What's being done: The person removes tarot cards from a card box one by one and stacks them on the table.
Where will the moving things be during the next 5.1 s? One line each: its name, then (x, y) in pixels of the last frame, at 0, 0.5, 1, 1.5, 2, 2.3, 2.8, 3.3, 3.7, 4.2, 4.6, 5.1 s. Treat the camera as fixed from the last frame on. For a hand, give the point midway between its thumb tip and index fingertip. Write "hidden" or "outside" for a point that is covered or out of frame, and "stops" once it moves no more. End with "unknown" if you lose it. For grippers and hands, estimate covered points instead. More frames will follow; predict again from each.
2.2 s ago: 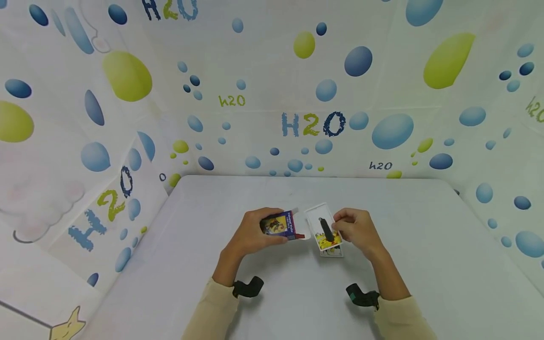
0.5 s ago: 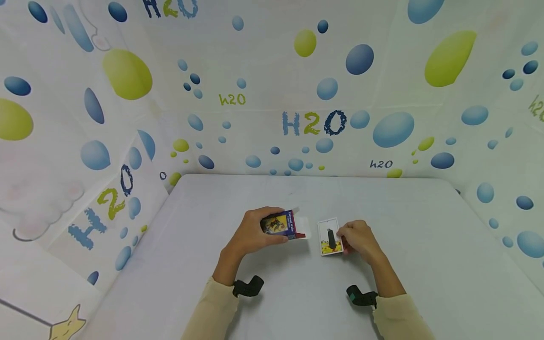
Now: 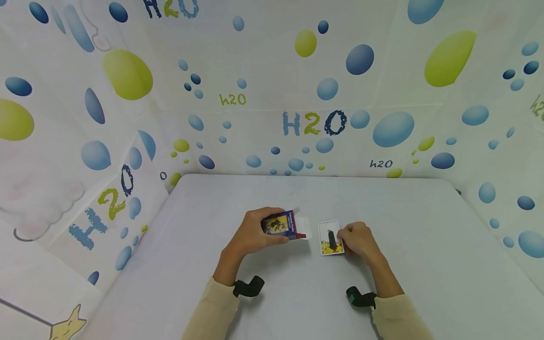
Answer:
tarot card with black cloaked figure: (332, 237) (329, 241) (332, 239) (326, 248) stops
right hand: (334, 237) (334, 242) (335, 241) (333, 236) (314, 227) (304, 229) (297, 228) (298, 231) (297, 228) (298, 224) (300, 223) (304, 223)

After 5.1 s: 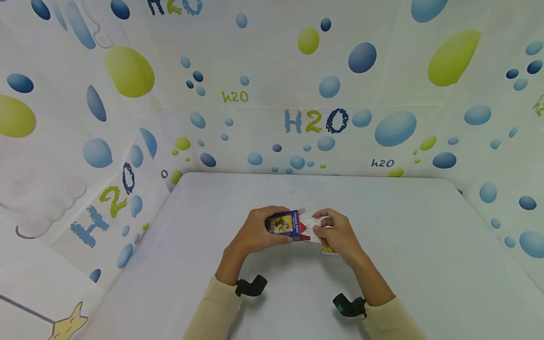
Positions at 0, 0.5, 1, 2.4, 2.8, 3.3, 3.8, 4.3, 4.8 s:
tarot card with red heart and swords: (307, 227) (306, 227) (307, 227) (310, 226) (311, 228) (313, 229) (315, 228) (322, 226) (330, 227)
right hand: (306, 222) (308, 223) (312, 221) (312, 224) (310, 222) (311, 222) (317, 223) (325, 220) (333, 222)

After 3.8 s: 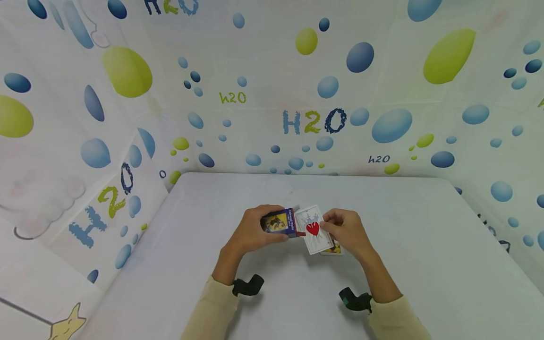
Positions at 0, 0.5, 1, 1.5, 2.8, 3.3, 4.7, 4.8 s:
tarot card with red heart and swords: (314, 229) (321, 227) (329, 228) (329, 230) (326, 236) stops
right hand: (315, 223) (323, 221) (331, 223) (331, 224) (331, 232) (329, 231) (323, 239) (324, 238)

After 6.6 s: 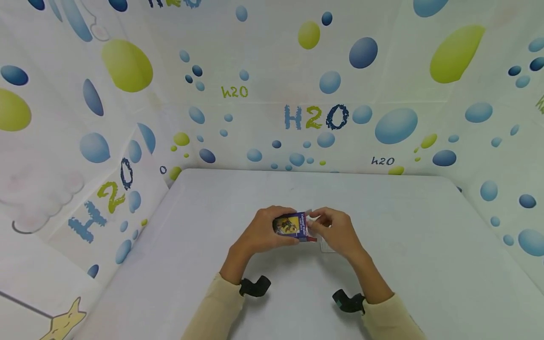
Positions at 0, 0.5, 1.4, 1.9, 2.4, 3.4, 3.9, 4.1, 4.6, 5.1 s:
blue tarot card box: (290, 226) (292, 227) (287, 222) (282, 221) (280, 220) (278, 217) (277, 215) (277, 215) (283, 222) (284, 223)
left hand: (291, 226) (293, 228) (290, 223) (285, 221) (282, 220) (280, 217) (279, 215) (280, 216) (285, 223) (287, 224)
right hand: (302, 220) (301, 225) (305, 219) (305, 218) (309, 219) (314, 217) (313, 216) (312, 217) stops

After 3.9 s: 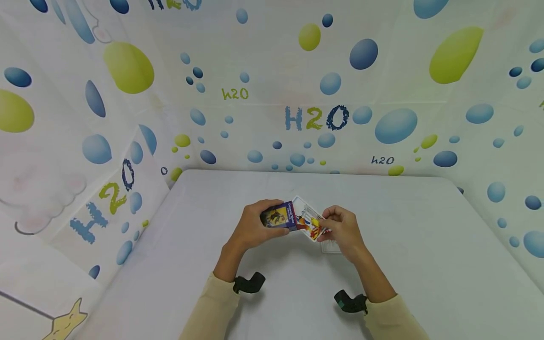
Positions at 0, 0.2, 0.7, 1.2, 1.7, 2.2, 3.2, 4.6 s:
tarot card with colorful orange and blue scene: (309, 220) (309, 220) (313, 230) (314, 231) (319, 227) (331, 219) (332, 231) (331, 234)
left hand: (280, 216) (280, 217) (286, 224) (287, 225) (285, 223) stops
right hand: (313, 217) (312, 218) (311, 220) (310, 222) (317, 219) (332, 215) (333, 228) (334, 237)

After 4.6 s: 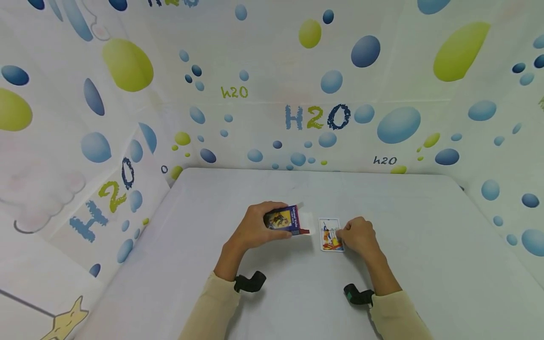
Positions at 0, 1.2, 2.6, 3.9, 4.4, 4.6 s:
blue tarot card box: (281, 219) (282, 219) (288, 223) (292, 227) (287, 224) (287, 223)
left hand: (284, 220) (283, 220) (288, 224) (294, 230) (290, 226) (288, 225)
right hand: (334, 236) (324, 236) (314, 215) (303, 224) (304, 220) (305, 220)

